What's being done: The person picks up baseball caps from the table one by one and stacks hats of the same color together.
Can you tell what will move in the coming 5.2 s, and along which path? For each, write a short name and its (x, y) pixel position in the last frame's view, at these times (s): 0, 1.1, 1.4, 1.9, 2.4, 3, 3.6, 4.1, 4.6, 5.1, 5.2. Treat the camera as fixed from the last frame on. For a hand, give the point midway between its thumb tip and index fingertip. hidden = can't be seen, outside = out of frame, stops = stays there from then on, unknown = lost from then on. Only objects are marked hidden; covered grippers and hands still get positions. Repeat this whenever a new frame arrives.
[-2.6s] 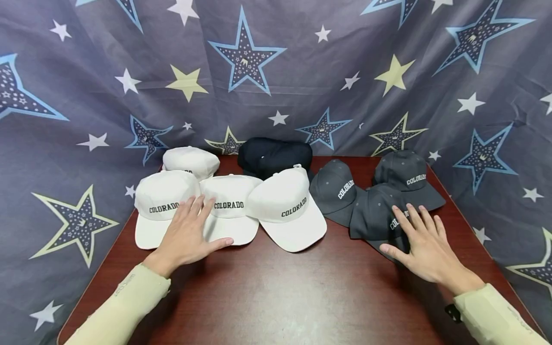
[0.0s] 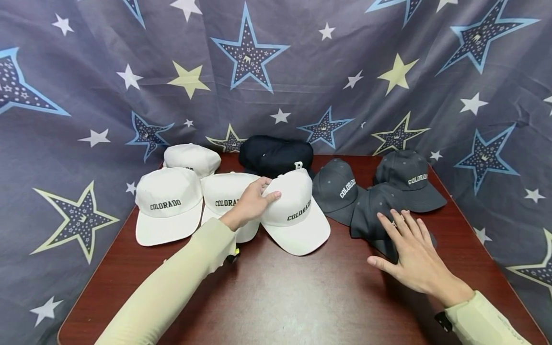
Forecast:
white Colorado baseball cap: (293, 211) (275, 252) (272, 259) (264, 260) (255, 259) (242, 261) stops
left hand: (272, 190) (264, 212) (261, 218) (250, 219) (240, 218) (226, 220) (227, 220) (229, 216) (229, 212) (225, 197) (224, 193)

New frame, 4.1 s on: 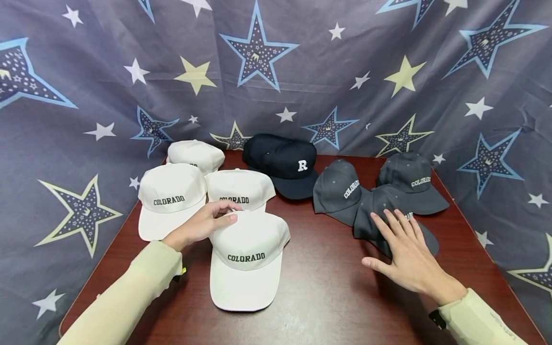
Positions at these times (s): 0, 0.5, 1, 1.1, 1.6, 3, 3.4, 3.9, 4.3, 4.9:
white Colorado baseball cap: (239, 193) (239, 193) (239, 193) (239, 193) (239, 193) (249, 194) (248, 193) (247, 190) (246, 181) (246, 170)
left hand: (233, 213) (234, 209) (230, 195) (230, 191) (234, 176) (238, 185) (238, 182) (239, 176) (238, 162) (236, 148)

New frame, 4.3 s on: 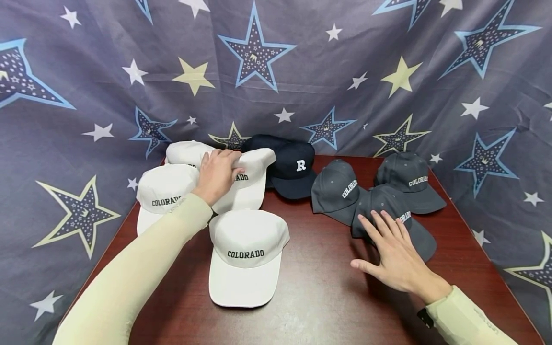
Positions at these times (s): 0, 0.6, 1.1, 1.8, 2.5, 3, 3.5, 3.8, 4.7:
white Colorado baseball cap: (244, 180) (244, 169) (248, 169) (249, 195) (250, 216) (248, 226) (248, 228) (247, 230) (245, 243)
left hand: (237, 162) (234, 148) (240, 144) (252, 169) (250, 187) (248, 201) (248, 202) (248, 203) (246, 213)

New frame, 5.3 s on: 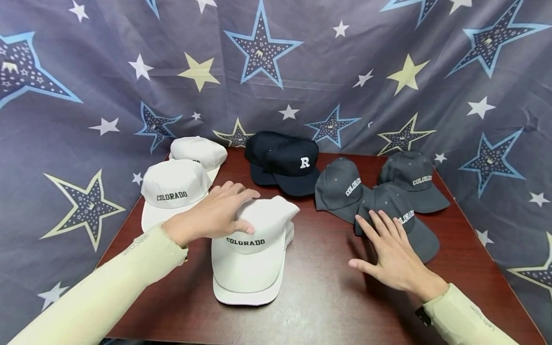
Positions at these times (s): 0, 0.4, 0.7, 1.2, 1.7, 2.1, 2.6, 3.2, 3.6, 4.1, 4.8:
left hand: (250, 213) (254, 209) (254, 207) (255, 218) (256, 211) (256, 211) (257, 210) (257, 205) (245, 193) (228, 191) (218, 196)

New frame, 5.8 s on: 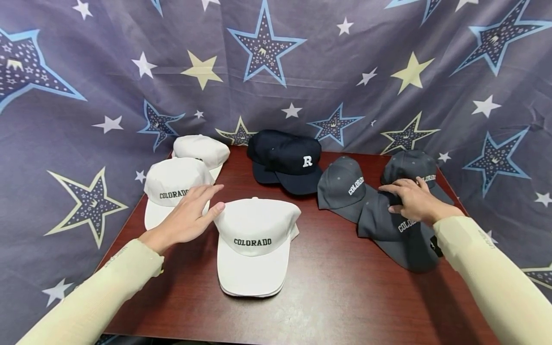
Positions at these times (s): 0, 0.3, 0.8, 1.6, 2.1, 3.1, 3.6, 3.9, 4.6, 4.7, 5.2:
gray Colorado baseball cap: (399, 229) (399, 231) (397, 239) (365, 249) (343, 252) (335, 252) stops
right hand: (376, 199) (377, 202) (380, 208) (360, 217) (335, 220) (321, 217) (321, 216) (323, 212) (339, 206) (341, 205) (354, 203)

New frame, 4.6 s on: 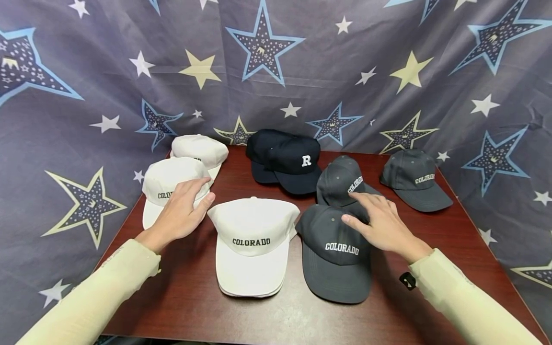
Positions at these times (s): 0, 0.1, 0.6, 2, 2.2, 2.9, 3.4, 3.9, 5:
white Colorado baseball cap: (168, 187) (168, 187) (168, 187) (168, 187) (192, 195) (198, 195) (197, 195) (204, 189) hidden
left hand: (206, 186) (205, 186) (199, 180) (177, 164) (180, 166) (180, 172) (178, 168) (181, 160) (194, 148)
right hand: (338, 205) (340, 204) (352, 203) (366, 205) (365, 206) stops

